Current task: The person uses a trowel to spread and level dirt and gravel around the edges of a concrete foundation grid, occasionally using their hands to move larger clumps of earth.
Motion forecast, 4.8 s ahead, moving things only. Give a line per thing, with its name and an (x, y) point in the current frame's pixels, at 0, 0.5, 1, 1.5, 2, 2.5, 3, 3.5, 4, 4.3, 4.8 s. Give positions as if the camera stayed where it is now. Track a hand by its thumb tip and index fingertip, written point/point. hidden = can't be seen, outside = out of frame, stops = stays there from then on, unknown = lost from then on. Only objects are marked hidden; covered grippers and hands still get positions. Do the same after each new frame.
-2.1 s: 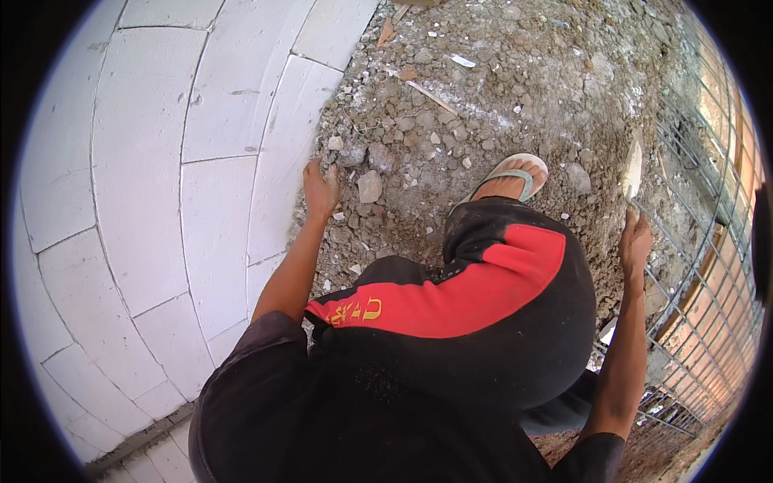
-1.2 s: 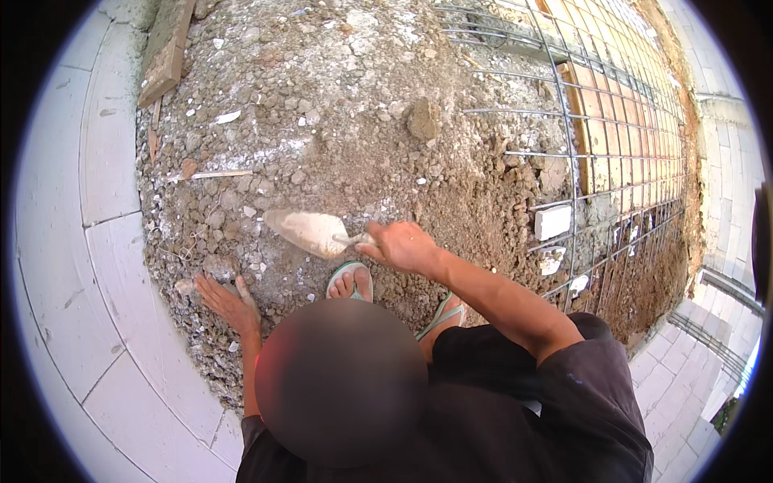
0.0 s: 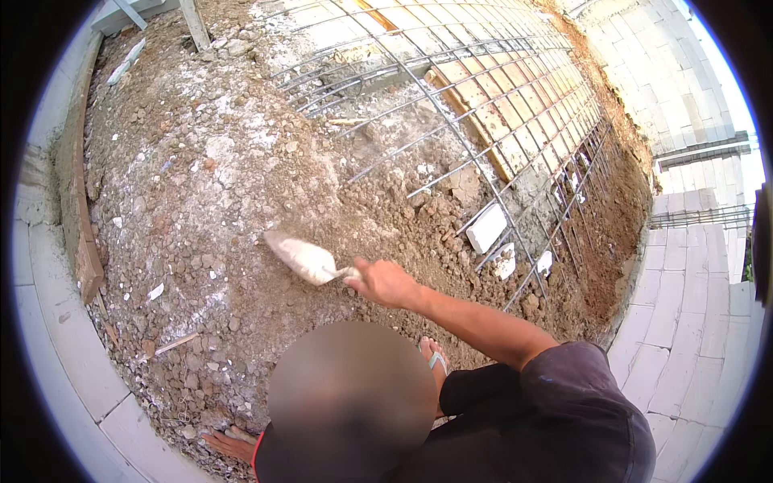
pointed metal trowel: (312, 262) (385, 233) (419, 217) (285, 303) (250, 275) (227, 266) (152, 263) (144, 327) (141, 289) (188, 364) (244, 348)
thin wooden stick: (176, 344) (176, 344) (176, 344) (176, 344) (176, 344) (176, 344) (176, 344) (176, 344) (176, 344) (176, 344) (207, 396)
left hand: (232, 414)/(206, 418) (251, 434)/(222, 437) (311, 358)/(266, 319) (185, 411)/(174, 401) outside outside (256, 480)/outside (236, 449)/(225, 465) (228, 447)/(218, 459) (220, 437)/(208, 454) (218, 385)/(201, 391)
right hand: (339, 292)/(355, 283) (407, 271)/(424, 261) (454, 237)/(470, 232) (329, 311)/(324, 288) (298, 283)/(301, 261) (274, 280)/(272, 258) (189, 272)/(197, 251) (184, 319)/(173, 303) (185, 298)/(182, 282) (229, 368)/(219, 354) (285, 357)/(286, 333)

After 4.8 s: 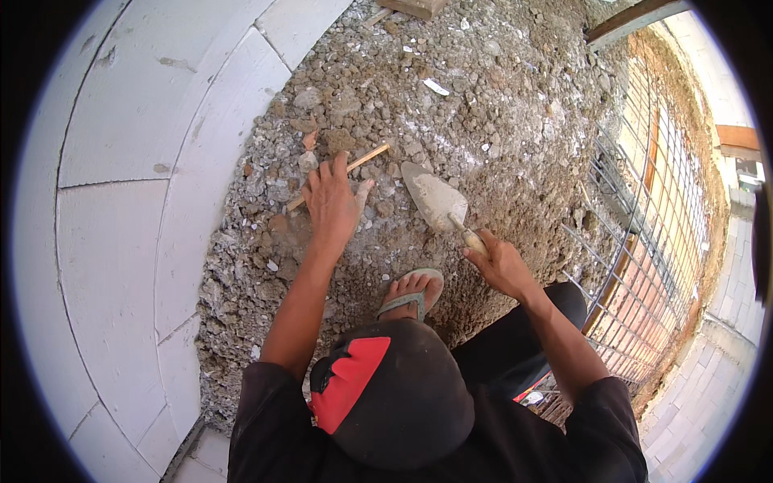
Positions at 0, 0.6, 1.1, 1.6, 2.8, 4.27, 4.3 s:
pointed metal trowel: (441, 205) (373, 186) (417, 258) (350, 171) (355, 213) (323, 182) (325, 186)
thin wooden stick: (342, 174) (257, 258) (228, 349) (257, 392) stops
left hand: (366, 185)/(344, 165) (261, 263)/(256, 263) (241, 341)/(222, 339) (247, 315)/(220, 312) (248, 281)/(222, 276) (299, 232)/(285, 210) (305, 234)/(292, 211)
right hand: (468, 252)/(477, 241) (361, 202)/(371, 199) (455, 284)/(466, 273) (364, 212)/(367, 218) (394, 221)/(413, 217) (447, 246)/(435, 235) (443, 249)/(433, 238)

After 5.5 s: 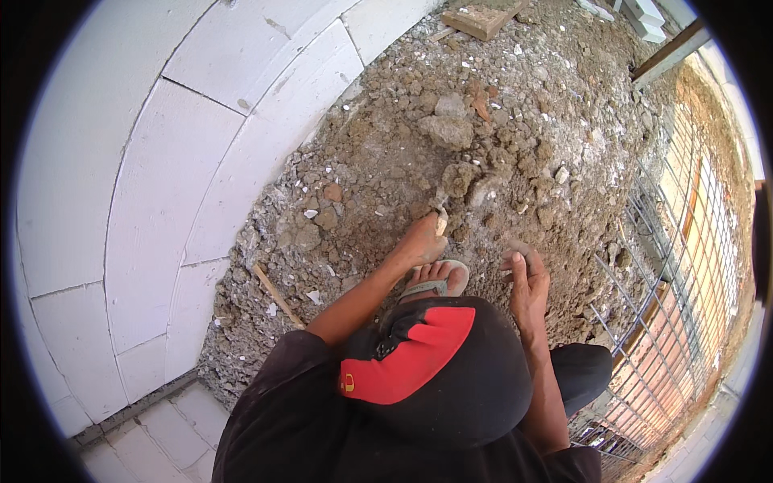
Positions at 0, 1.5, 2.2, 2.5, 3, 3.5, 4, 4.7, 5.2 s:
pointed metal trowel: (442, 208) (499, 168) (426, 122) (618, 216) (504, 180) (544, 217) (453, 217) (589, 273) (500, 179)
left hand: (439, 237)/(435, 225) (475, 210)/(470, 196) (382, 184)/(373, 161) (383, 183)/(375, 162) (409, 231)/(393, 201) (514, 249)/(516, 223) (390, 177)/(380, 153) (392, 179)/(386, 156) (373, 171)/(368, 150)
right hand: (522, 251)/(513, 241) (496, 225)/(493, 226) (435, 144)/(450, 146) (617, 230)/(605, 254) (520, 207)/(530, 220) (556, 242)/(562, 260) (483, 255)/(495, 263) (574, 295)/(565, 308) (509, 200)/(508, 214)

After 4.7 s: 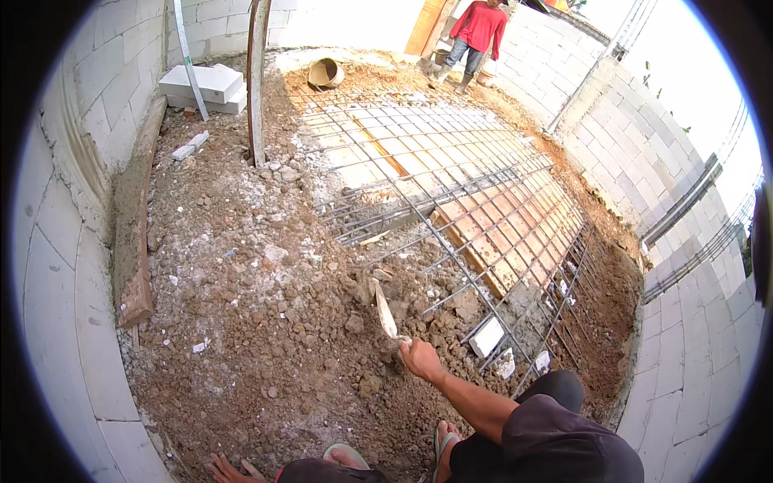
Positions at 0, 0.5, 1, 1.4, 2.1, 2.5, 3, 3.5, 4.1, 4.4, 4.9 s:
pointed metal trowel: (386, 318) (269, 378) (426, 305) (402, 376) (354, 400) (400, 376) (413, 315) (406, 319) (389, 288) (411, 282) (438, 277)
left hand: (240, 460)/(219, 455) (230, 464)/(210, 456) (246, 466)/(223, 458) (238, 469)/(216, 461) (233, 466)/(212, 461) outside (193, 476)/(173, 471) (259, 409)/(239, 396) (305, 357)/(290, 339) (294, 360)/(280, 345) (269, 372)/(254, 362)
right hand: (400, 342)/(412, 349) (290, 382)/(304, 381) (432, 307)/(445, 317) (423, 380)/(439, 375) (400, 398)/(400, 384) (429, 381)/(439, 375) (430, 313)/(441, 316) (423, 324)/(429, 325) (405, 288)/(415, 289) (429, 282)/(440, 284) (458, 286)/(467, 293)

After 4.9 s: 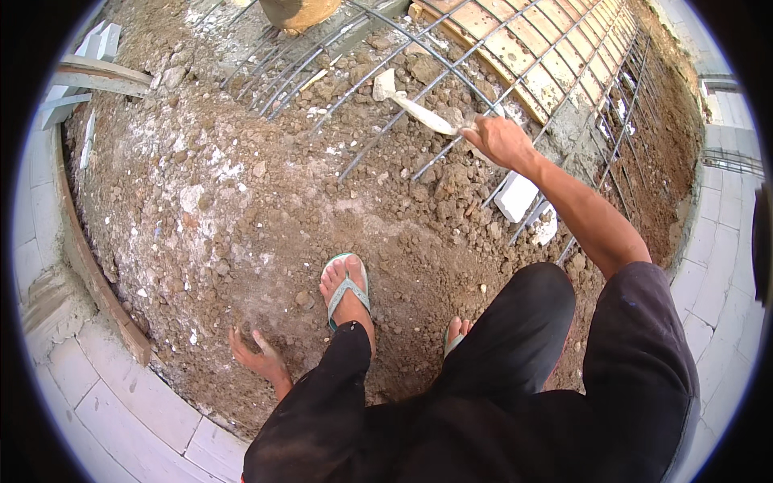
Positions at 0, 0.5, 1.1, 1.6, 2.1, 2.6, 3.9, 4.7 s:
pointed metal trowel: (430, 118) (505, 151) (500, 169) (450, 230) (497, 177) (484, 182) (530, 265) hidden
left hand: (255, 332)/(238, 329) (240, 340)/(223, 339) (248, 354)/(232, 356) (249, 352)/(232, 351) (249, 370)/(232, 371) (232, 361)/(216, 359) (325, 259)/(302, 248) (296, 357)/(270, 344)
right hand: (464, 132)/(483, 136) (534, 187)/(548, 197) (510, 183)/(518, 195) (482, 245)/(492, 237) (510, 187)/(519, 194) (484, 188)/(472, 202) (518, 303)/(525, 304) (712, 179)/(705, 165)

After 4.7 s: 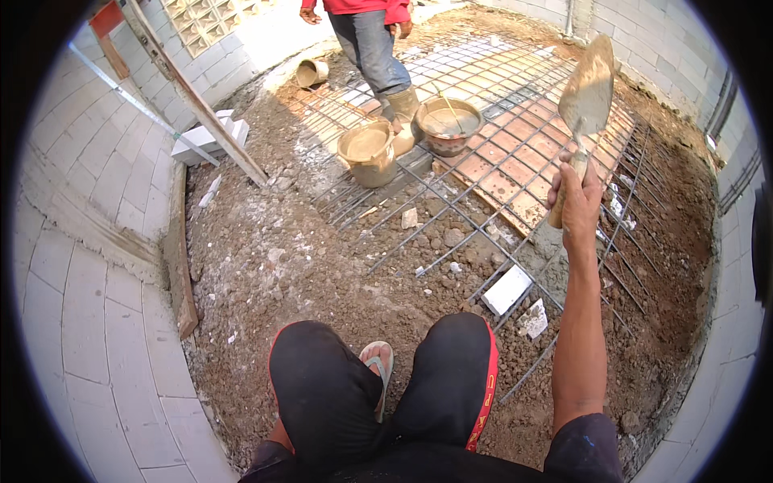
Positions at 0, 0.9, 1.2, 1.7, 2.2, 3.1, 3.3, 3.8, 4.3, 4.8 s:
pointed metal trowel: (586, 106) (569, 466) outside hidden (631, 453) (666, 325) (630, 439) outside outside outside
thin white string: hidden hidden hidden hidden outside (659, 405) outside hidden hidden hidden
left hand: (300, 361)/(287, 350) (308, 225)/(306, 216) (401, 224)/(394, 198) (430, 246)/(443, 229) (425, 263)/(434, 243) (437, 285)/(447, 268) (473, 320)/(492, 303) (507, 376)/(519, 370) (516, 398)/(524, 389) (518, 383)/(528, 371)
right hand: (560, 165)/(557, 164) (541, 478)/outside outside outside (598, 463)/(598, 465) (631, 374)/(633, 378) (576, 465)/(574, 470) outside outside outside

